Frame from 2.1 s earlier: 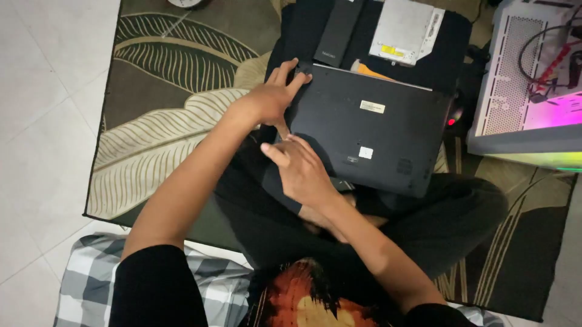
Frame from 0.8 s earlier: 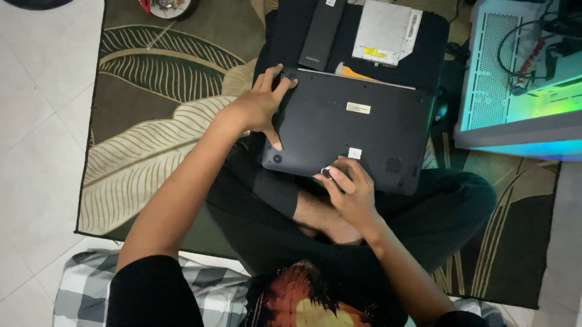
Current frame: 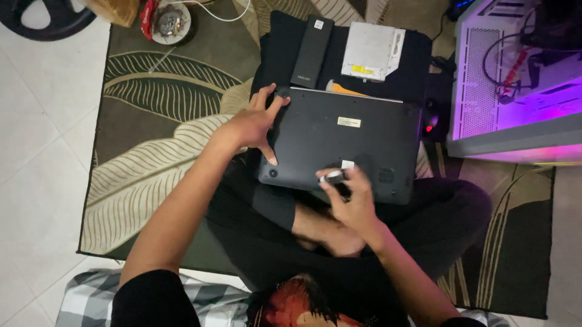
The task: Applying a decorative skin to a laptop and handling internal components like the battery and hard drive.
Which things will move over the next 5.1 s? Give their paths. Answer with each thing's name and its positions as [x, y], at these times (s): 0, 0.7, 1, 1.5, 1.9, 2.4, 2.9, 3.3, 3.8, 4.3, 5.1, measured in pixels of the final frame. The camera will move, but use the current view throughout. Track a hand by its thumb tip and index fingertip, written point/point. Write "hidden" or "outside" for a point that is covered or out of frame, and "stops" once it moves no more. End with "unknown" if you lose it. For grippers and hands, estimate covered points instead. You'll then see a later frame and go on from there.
black and white screwdriver: [335, 177] [374, 155] [370, 154] [374, 154] [374, 152] [395, 147] [408, 162] [407, 155] [438, 113] hidden hidden
black screwdriver bit case: [312, 52] [312, 52] [312, 50] [315, 42] [319, 52] [315, 40] [344, 158] [345, 162] [344, 156] [337, 151] [338, 152]
left hand: [272, 163]/[286, 102] [324, 74]/[305, 42] [324, 75]/[297, 47] [315, 59]/[309, 35] [317, 62]/[316, 39] [318, 49]/[312, 32] [345, 166]/[347, 143] [344, 169]/[348, 147] [340, 163]/[340, 143] [333, 155]/[336, 139] [336, 157]/[339, 139]
right hand: [324, 182]/[325, 173] [361, 147]/[356, 135] [355, 147]/[351, 136] [356, 146]/[354, 136] [358, 143]/[355, 135] [375, 136]/[372, 138] [387, 148]/[386, 137] [386, 150]/[386, 137] [422, 97]/[405, 105] [396, 99]/[385, 86] [386, 96]/[380, 89]

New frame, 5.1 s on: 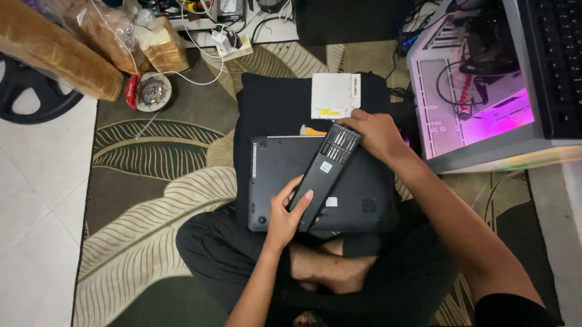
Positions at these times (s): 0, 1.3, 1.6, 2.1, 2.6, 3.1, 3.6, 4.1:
black and white screwdriver: hidden [383, 112] [396, 127] [365, 147] [355, 164] [376, 152] [341, 94] [336, 81]
black screwdriver bit case: [316, 188] [315, 188] [315, 188] [317, 190] [314, 190] [309, 186] [291, 172] [300, 176]
left hand: [311, 194]/[312, 176] [310, 194]/[308, 177] [310, 193]/[310, 177] [311, 195]/[310, 179] [312, 193]/[311, 177] [308, 190]/[305, 173] [297, 189]/[282, 163] [302, 192]/[291, 165]
right hand: [350, 131]/[344, 126] [371, 112]/[374, 108] [372, 131]/[369, 123] [369, 150]/[359, 143] [337, 168]/[340, 162] [359, 148]/[351, 141] [330, 115]/[345, 81] [331, 119]/[349, 75]

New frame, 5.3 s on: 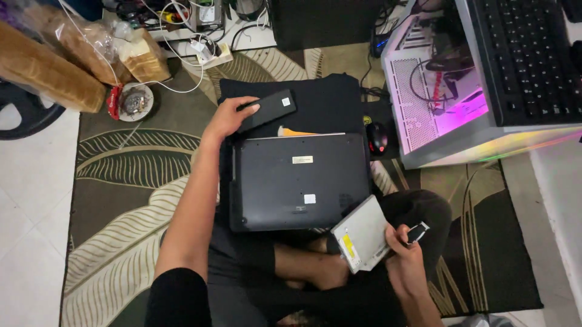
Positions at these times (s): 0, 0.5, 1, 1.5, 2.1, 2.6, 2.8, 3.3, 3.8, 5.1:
black and white screwdriver: [416, 233] [396, 217] [358, 207] [399, 202] [352, 169] [350, 172] [342, 176] [323, 187] [322, 182] [328, 171]
silver optical drive: [362, 235] [349, 215] [310, 179] [309, 182] [304, 183] [299, 184] [298, 183] [299, 186] [302, 184] [305, 182]
left hand: [254, 110]/[255, 103] [272, 115]/[269, 99] [313, 195]/[307, 179] [313, 189]/[311, 181] stops
right hand: [392, 234]/[403, 243] [376, 217]/[385, 226] [328, 206]/[346, 215] [379, 204]/[376, 181] [333, 176]/[375, 152] [325, 179]/[376, 152] [323, 183]/[354, 166] [313, 187]/[321, 179] [309, 191]/[327, 164] [313, 184]/[329, 153]

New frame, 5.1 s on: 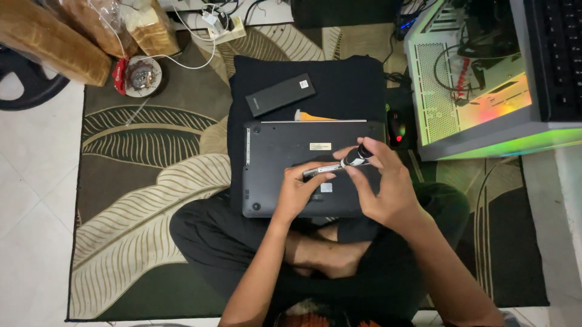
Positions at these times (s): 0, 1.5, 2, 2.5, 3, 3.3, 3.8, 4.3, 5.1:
black and white screwdriver: [356, 156] [358, 71] [353, 85] [368, 74] [366, 101] [360, 106] [372, 92] [373, 92] [375, 162]
left hand: [332, 176]/[332, 169] [332, 181]/[336, 169] [332, 179]/[333, 171] [331, 179]/[332, 170] [329, 176]/[331, 169] [330, 177]/[331, 170] [329, 179]/[329, 170] [328, 179]/[328, 170] [312, 159]/[310, 144]
right hand: [337, 170]/[359, 137] [343, 79]/[355, 65] [338, 89]/[349, 84] [352, 80]/[361, 75] [351, 103]/[360, 92] [357, 112]/[360, 96] [362, 99]/[371, 89] [361, 100]/[368, 90] [347, 165]/[366, 169]

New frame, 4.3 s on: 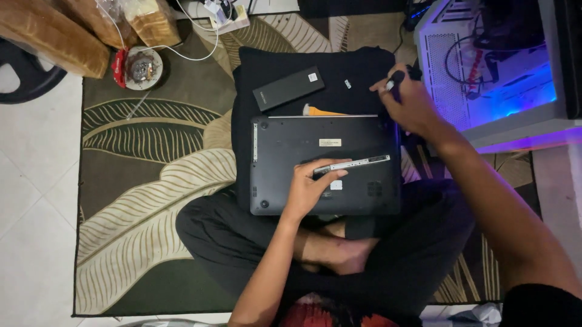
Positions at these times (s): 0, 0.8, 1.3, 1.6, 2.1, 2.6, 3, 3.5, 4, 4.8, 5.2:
black and white screwdriver: [393, 84] [393, 157] [394, 156] [395, 157] [392, 159] [394, 158] [392, 157] [390, 157] [398, 152] [396, 146] [391, 157]
black screwdriver bit case: [288, 88] [288, 88] [302, 83] [302, 78] [218, 98] [237, 148] [240, 153] stops
silver optical drive: [352, 164] [348, 160] [346, 160] [348, 160] [347, 160] [348, 162] [347, 160] [344, 160] [349, 154] [343, 138] [325, 144]
left hand: [346, 174]/[346, 165] [329, 153]/[326, 138] [294, 105]/[282, 76] [293, 105]/[274, 79] [223, 107]/[200, 109] [237, 151]/[225, 160] [232, 145]/[220, 140] [266, 140]/[256, 127] [305, 143]/[283, 169] [314, 153]/[311, 140] [317, 158]/[308, 157]
right hand: [379, 92]/[388, 82] [364, 160]/[383, 164] [366, 158]/[382, 164] [366, 157]/[382, 167] [364, 156]/[378, 168] [373, 155]/[383, 169] [372, 155]/[380, 167] [368, 156]/[378, 168] [376, 151]/[386, 161] [369, 150]/[382, 155] [403, 141]/[388, 152]

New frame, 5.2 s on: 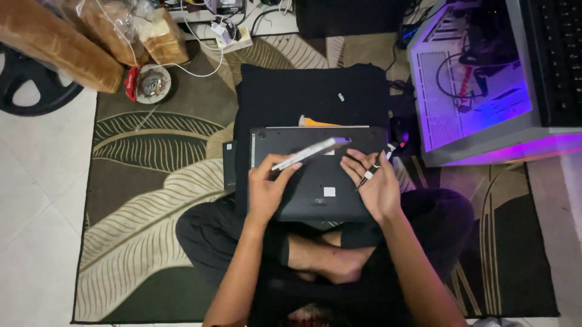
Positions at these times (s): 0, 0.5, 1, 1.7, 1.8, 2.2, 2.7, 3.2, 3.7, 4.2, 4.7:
black and white screwdriver: [376, 166] [382, 161] [374, 158] [367, 137] [366, 137] [360, 138] [353, 140] [354, 142] [347, 147] stops
silver optical drive: [311, 153] [317, 165] [316, 170] [319, 175] stops
left hand: [302, 166]/[294, 165] [301, 183]/[310, 173] [309, 210]/[315, 174] [338, 173]/[329, 145] [338, 172]/[328, 146] stops
right hand: [386, 150]/[372, 161] [398, 149]/[381, 157] [395, 150]/[366, 150] [351, 141]/[390, 122] [351, 141]/[388, 122] [346, 141]/[379, 121] [347, 146]/[363, 125] [345, 146]/[364, 126] [338, 148]/[352, 131] [335, 148]/[360, 127] [331, 151]/[358, 127]

